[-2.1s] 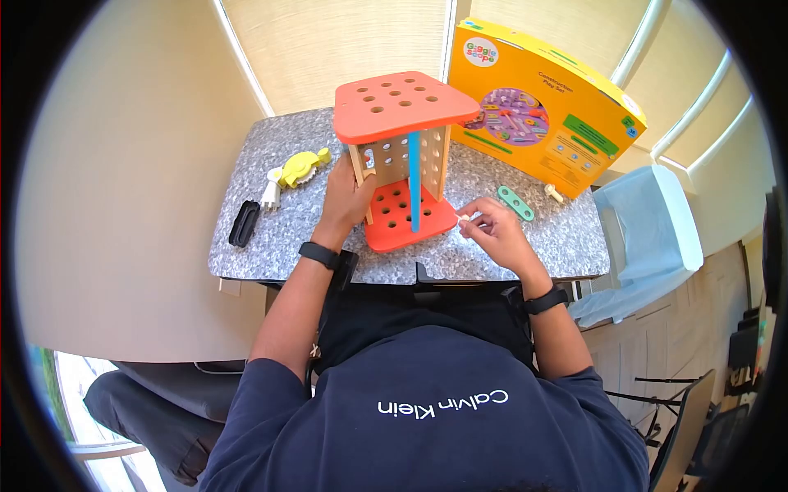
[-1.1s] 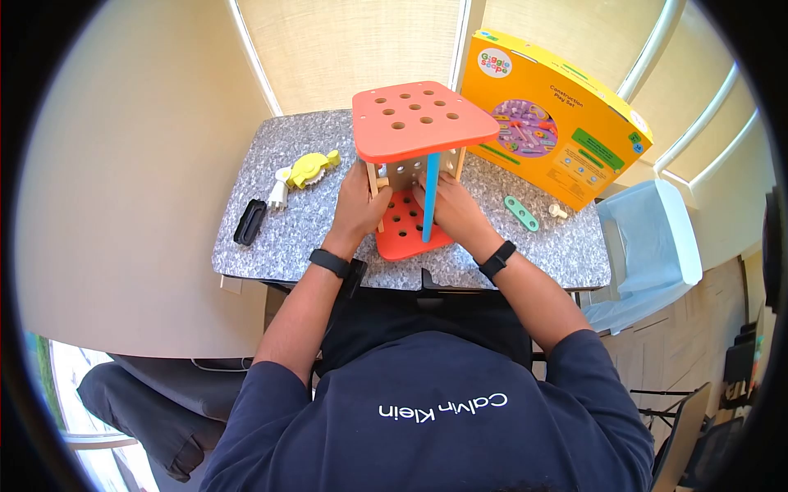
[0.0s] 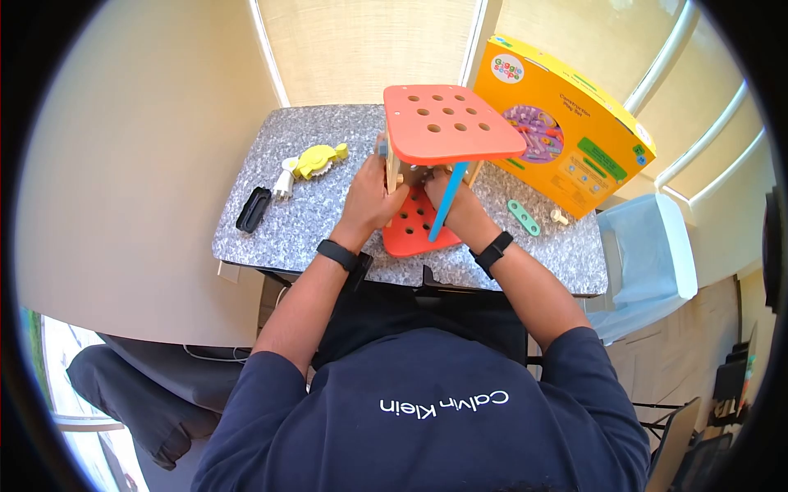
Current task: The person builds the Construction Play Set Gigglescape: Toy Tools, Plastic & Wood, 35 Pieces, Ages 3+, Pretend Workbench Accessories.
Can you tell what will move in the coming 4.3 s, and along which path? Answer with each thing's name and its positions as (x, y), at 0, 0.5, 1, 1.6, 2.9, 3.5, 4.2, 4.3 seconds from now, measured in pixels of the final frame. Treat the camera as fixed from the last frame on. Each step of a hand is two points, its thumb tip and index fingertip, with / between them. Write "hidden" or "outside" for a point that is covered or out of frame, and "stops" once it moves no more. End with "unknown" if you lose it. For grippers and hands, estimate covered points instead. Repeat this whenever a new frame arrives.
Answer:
left hand: (401, 179)/(395, 155) (399, 181)/(392, 158) (396, 182)/(390, 154) (395, 180)/(390, 154) (403, 187)/(376, 132) stops

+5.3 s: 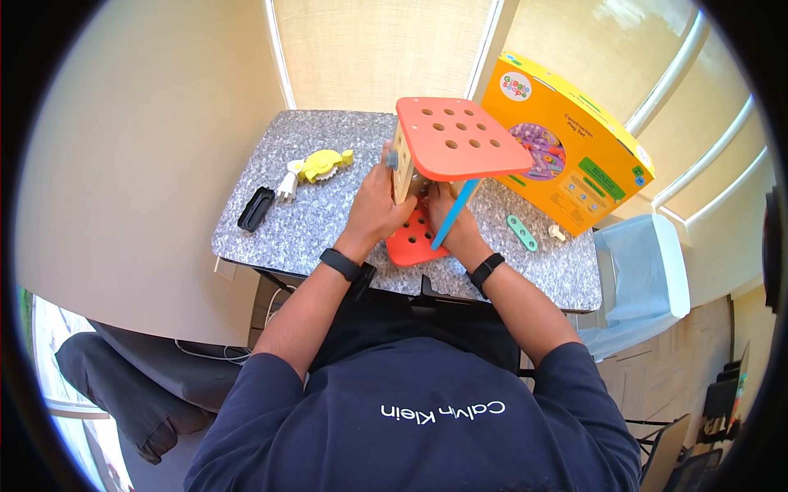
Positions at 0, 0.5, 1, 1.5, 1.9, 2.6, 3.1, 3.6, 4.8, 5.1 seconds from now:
wooden toy workbench with red ends: (442, 177) (444, 179) (444, 178) (453, 173) (451, 171) (449, 170) (453, 173) (456, 175) (451, 177) (428, 168)
left hand: (408, 195)/(388, 137) (410, 196)/(389, 138) (410, 194)/(390, 138) (424, 179)/(410, 123) (423, 175)/(407, 122) (421, 176)/(404, 125) (426, 180)/(410, 126) (430, 183)/(414, 127) (427, 182)/(406, 135) (420, 184)/(409, 126)
right hand: (438, 202)/(435, 189) (437, 204)/(433, 189) (420, 206)/(434, 200) (431, 202)/(423, 188) (427, 199)/(428, 188) (427, 197)/(425, 188) (431, 201)/(429, 194) (433, 205)/(432, 196) (547, 231)/(553, 210) (545, 231)/(549, 221)

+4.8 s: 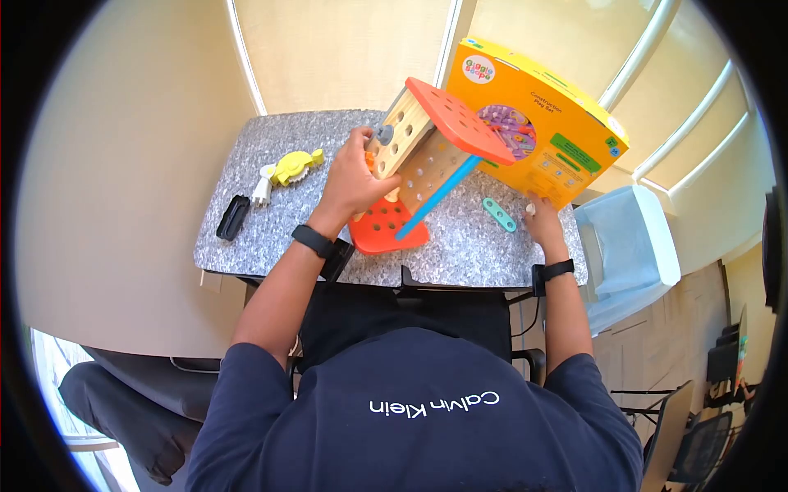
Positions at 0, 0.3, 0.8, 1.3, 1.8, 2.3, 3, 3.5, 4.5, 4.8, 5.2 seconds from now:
wooden toy workbench with red ends: (419, 165) (394, 158) (397, 177) (408, 183) stops
cream toy bolt: (532, 208) (529, 207) (525, 161) (469, 160) (467, 165) stops
left hand: (395, 172)/(370, 128) (387, 175)/(370, 119) (395, 200)/(412, 155) (405, 215)/(429, 174) (453, 215)/(435, 168) (442, 206)/(428, 154) (403, 209)/(384, 155) stops
right hand: (525, 211)/(529, 189) (523, 210)/(527, 200) (526, 164)/(535, 152) (477, 154)/(469, 140) (468, 160)/(472, 146) (451, 150)/(482, 152) (453, 153)/(483, 156) (460, 159)/(477, 157) (460, 153)/(472, 150) (462, 159)/(473, 156) (460, 166)/(465, 155)

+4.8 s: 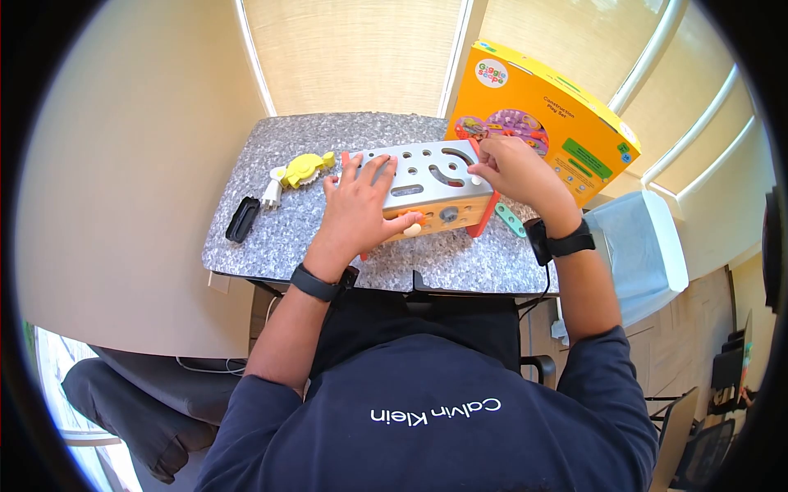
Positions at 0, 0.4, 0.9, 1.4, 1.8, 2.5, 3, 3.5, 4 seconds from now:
teal three-hole strip: (510, 220) (510, 220) (510, 220) (510, 220) (510, 220) (510, 220) (507, 215) (525, 163) (366, 188)
right hand: (476, 164)/(486, 162) (474, 171)/(478, 160) (472, 161)/(482, 156) (469, 157)/(489, 158) (470, 164)/(484, 162) (470, 171)/(485, 165) (505, 224)/(514, 210) (526, 175)/(537, 163) (374, 199)/(374, 174)

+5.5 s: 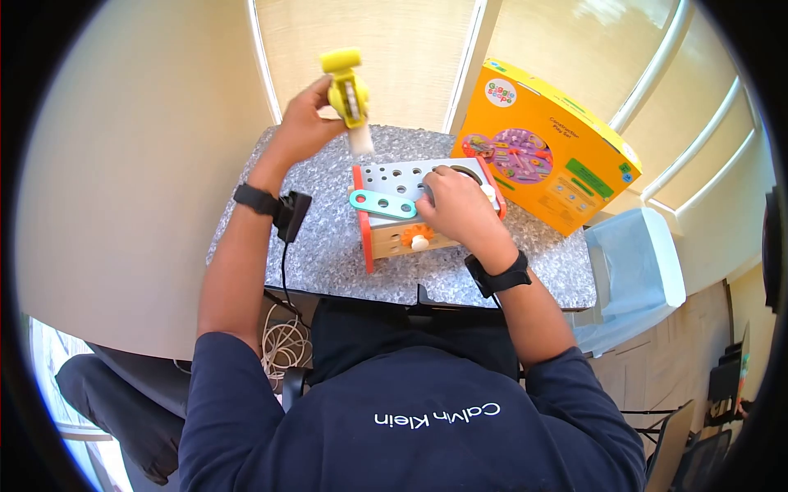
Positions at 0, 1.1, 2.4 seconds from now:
yellow toy circular saw: (348, 100) (387, 159) (383, 184)
left hand: (353, 115)/(349, 83) (373, 158)/(381, 133) (347, 151)/(382, 135)
right hand: (425, 194)/(434, 192) (429, 198)/(435, 191) (417, 246)/(391, 227)

